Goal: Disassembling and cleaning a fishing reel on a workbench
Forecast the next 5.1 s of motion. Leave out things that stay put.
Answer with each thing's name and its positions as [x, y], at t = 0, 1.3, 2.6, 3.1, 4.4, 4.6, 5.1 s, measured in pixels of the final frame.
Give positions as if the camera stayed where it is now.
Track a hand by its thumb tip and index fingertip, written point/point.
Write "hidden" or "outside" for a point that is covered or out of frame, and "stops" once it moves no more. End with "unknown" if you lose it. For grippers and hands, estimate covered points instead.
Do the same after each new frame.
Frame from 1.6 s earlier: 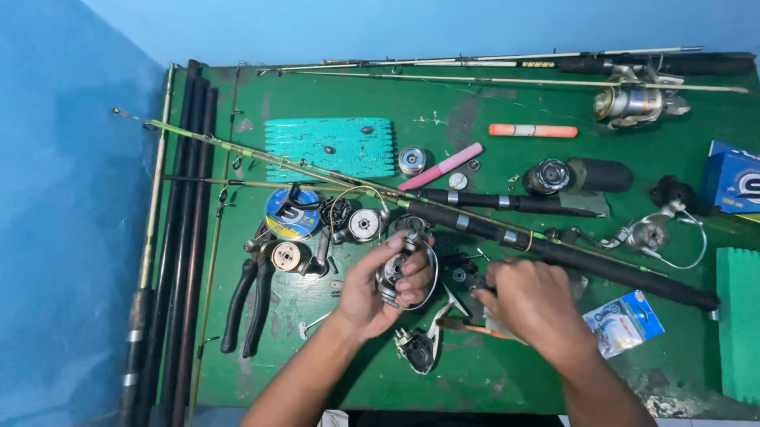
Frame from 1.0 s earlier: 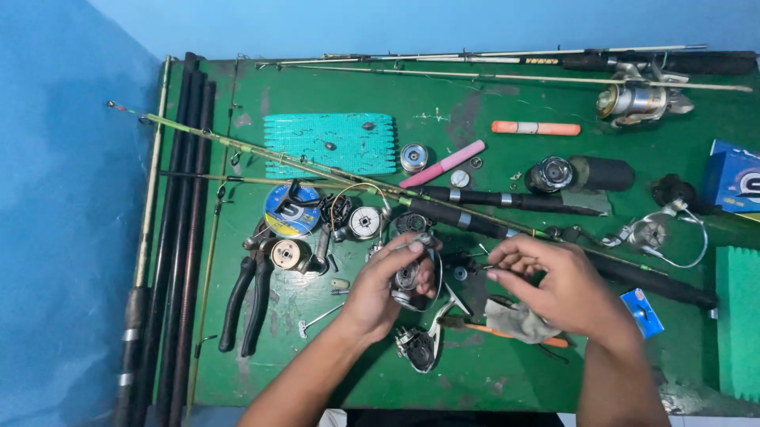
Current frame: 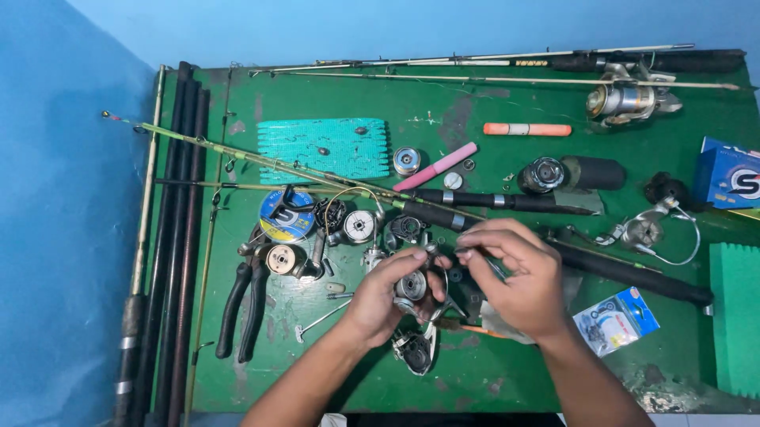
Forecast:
silver reel rotor with bail wire: [414, 286] [419, 289] [418, 289] [419, 289] [419, 302] stops
small gray sandpaper piece: [463, 249] [439, 256] [440, 257] [439, 258] [460, 261] stops
left hand: [422, 254]/[444, 261] [426, 256]/[430, 271] [426, 257]/[426, 277] [427, 256]/[434, 273] [431, 270]/[449, 286] [432, 272]/[458, 269] [428, 272]/[446, 276]
right hand: [462, 251]/[459, 242] [451, 256]/[445, 254] [454, 261]/[445, 258] [455, 261]/[445, 255] [472, 264]/[468, 253] stops

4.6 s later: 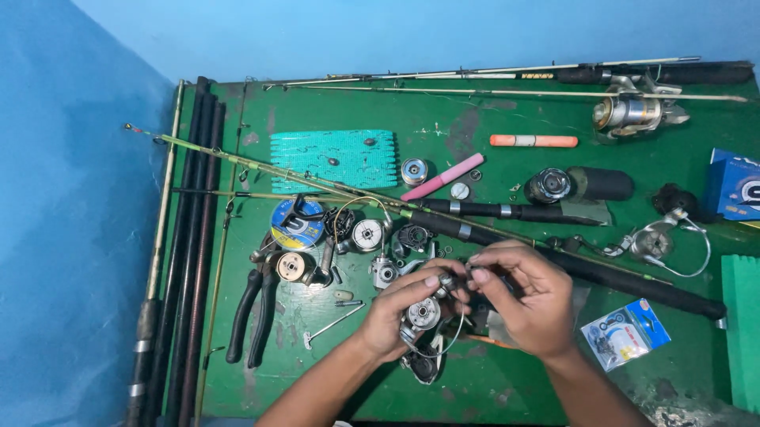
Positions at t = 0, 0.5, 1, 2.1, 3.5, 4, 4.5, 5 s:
silver reel rotor with bail wire: [426, 312] [426, 307] [418, 294] [422, 292] [420, 304] [423, 301] [414, 313] [417, 308]
small gray sandpaper piece: [469, 269] [468, 271] [444, 267] [439, 262] [465, 251] [460, 287] [445, 311] [435, 294]
left hand: [437, 281]/[464, 278] [434, 280]/[451, 284] [419, 266]/[425, 273] [423, 266]/[431, 271] [432, 274]/[456, 290] [418, 295]/[449, 292] [426, 295]/[434, 306] [429, 273]/[437, 294]
right hand: [481, 272]/[476, 262] [477, 275]/[474, 264] [458, 273]/[450, 265] [458, 268]/[446, 260] [479, 255]/[475, 253] [474, 286]/[471, 289] [455, 322]/[452, 315] [447, 310]/[439, 306]

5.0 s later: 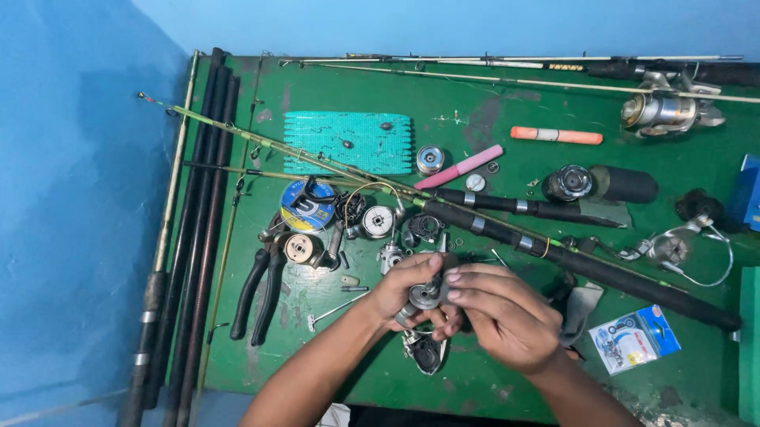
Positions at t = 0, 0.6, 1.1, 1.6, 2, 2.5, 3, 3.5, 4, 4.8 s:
silver reel rotor with bail wire: [426, 295] [429, 299] [431, 299] [433, 297] [432, 297] [432, 298] [431, 298] [431, 292] [433, 288] [432, 281]
small gray sandpaper piece: [449, 282] [452, 285] [453, 285] [455, 283] [458, 280] [457, 278] [458, 275] [462, 269] [491, 233] [467, 258]
left hand: [441, 261]/[447, 283] [448, 262]/[452, 280] [452, 261]/[455, 283] [455, 258]/[455, 280] [454, 258]/[454, 280] [454, 256]/[459, 278] [453, 257]/[462, 277] [448, 248]/[458, 269] [439, 238]/[459, 260] [450, 272]/[455, 262]
right hand: [460, 299]/[452, 294] [465, 296]/[456, 296] [473, 294]/[459, 294] [472, 280]/[463, 286] [472, 288]/[464, 291] [477, 285]/[464, 285] [482, 283]/[464, 283] [481, 279]/[465, 274] [499, 236]/[496, 238] [480, 265]/[474, 258]

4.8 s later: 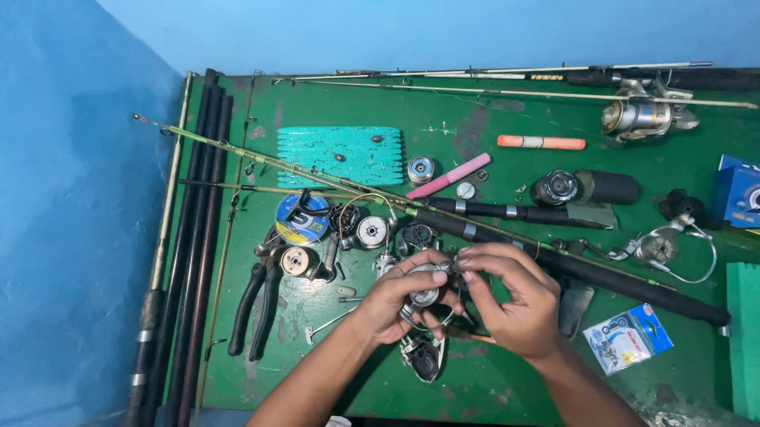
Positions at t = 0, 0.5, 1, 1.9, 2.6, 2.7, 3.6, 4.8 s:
small gray sandpaper piece: [457, 264] [455, 267] [452, 268] [457, 264] [454, 266] [458, 264] [469, 255] [456, 281]
left hand: [443, 279]/[447, 269] [444, 278]/[447, 274] [443, 278]/[444, 274] [450, 282]/[445, 272] [453, 282]/[446, 274] [454, 281]/[447, 273] [443, 288]/[443, 279] [447, 301]/[447, 290]
right hand: [470, 271]/[464, 264] [472, 272]/[466, 265] [469, 271]/[460, 269] [475, 266]/[459, 267] [473, 269]/[459, 270] [473, 267]/[461, 266] [482, 260]/[472, 261] [476, 282]/[465, 280]

